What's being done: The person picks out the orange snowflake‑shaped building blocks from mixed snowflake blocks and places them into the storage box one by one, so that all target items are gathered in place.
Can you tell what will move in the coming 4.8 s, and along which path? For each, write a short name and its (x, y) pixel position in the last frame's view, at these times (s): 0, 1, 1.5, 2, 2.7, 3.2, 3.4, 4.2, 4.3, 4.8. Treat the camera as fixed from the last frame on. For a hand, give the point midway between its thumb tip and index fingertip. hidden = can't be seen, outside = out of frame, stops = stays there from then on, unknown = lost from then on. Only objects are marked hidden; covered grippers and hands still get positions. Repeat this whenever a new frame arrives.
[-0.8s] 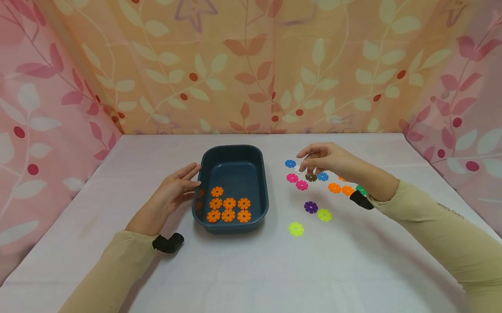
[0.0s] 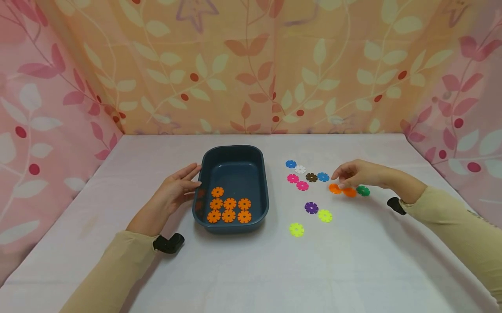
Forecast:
orange snowflake block: (335, 189) (336, 187) (333, 184) (319, 176) (293, 169) (278, 169) (270, 171) (237, 179) (234, 181) (231, 188)
right hand: (336, 185) (336, 189) (333, 181) (321, 174) (295, 163) (279, 162) (271, 164) (236, 172) (233, 174) (228, 182)

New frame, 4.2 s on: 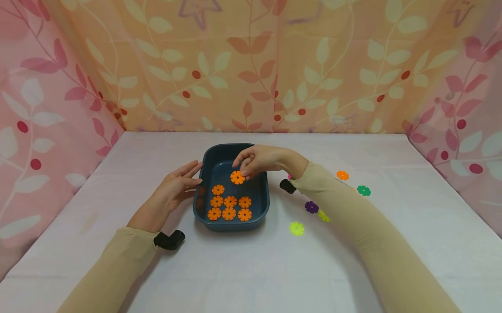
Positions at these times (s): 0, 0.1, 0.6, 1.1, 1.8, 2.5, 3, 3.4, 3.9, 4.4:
orange snowflake block: (238, 177) (235, 179) (231, 186) (232, 189) stops
right hand: (237, 171) (234, 172) (228, 180) (228, 183) (227, 180) (228, 165) (238, 161) (255, 157) (282, 152) (307, 154)

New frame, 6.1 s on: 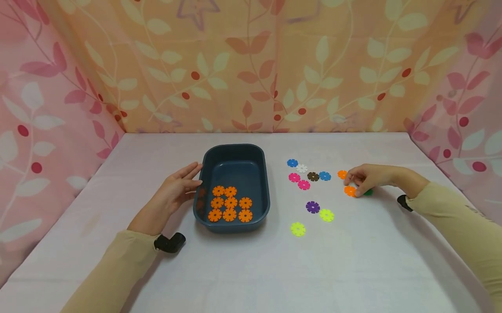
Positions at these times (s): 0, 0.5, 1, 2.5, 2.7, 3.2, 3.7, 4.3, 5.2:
orange snowflake block: (351, 191) (352, 190) (353, 191) (326, 177) (322, 176) (307, 173) (288, 172) (264, 170) (246, 174)
right hand: (352, 192) (352, 192) (354, 189) (325, 174) (321, 172) (306, 168) (287, 166) (262, 164) (240, 168)

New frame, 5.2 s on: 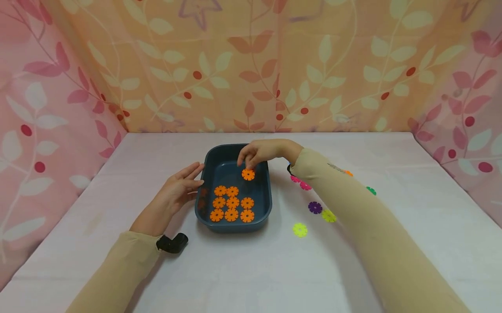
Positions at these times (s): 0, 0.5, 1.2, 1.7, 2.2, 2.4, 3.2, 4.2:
orange snowflake block: (248, 174) (247, 189) stops
right hand: (242, 168) (242, 182) (239, 182) (238, 183) (236, 163) (246, 158) (304, 155) (342, 158)

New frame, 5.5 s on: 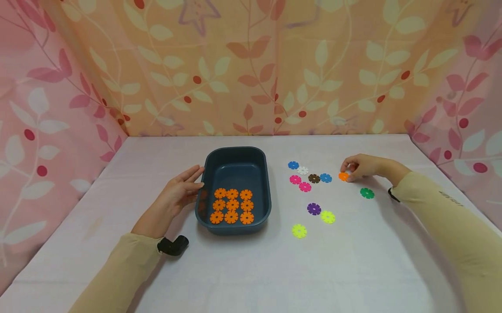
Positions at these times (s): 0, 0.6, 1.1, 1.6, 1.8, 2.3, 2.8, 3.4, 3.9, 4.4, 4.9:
orange snowflake block: (344, 176) (345, 177) (339, 171) (321, 167) (316, 166) (301, 164) (285, 163) (262, 165) (243, 165) (230, 168) (227, 177)
right hand: (344, 178) (346, 176) (337, 168) (319, 163) (314, 161) (299, 160) (283, 157) (260, 156) (241, 157) (229, 161) (227, 170)

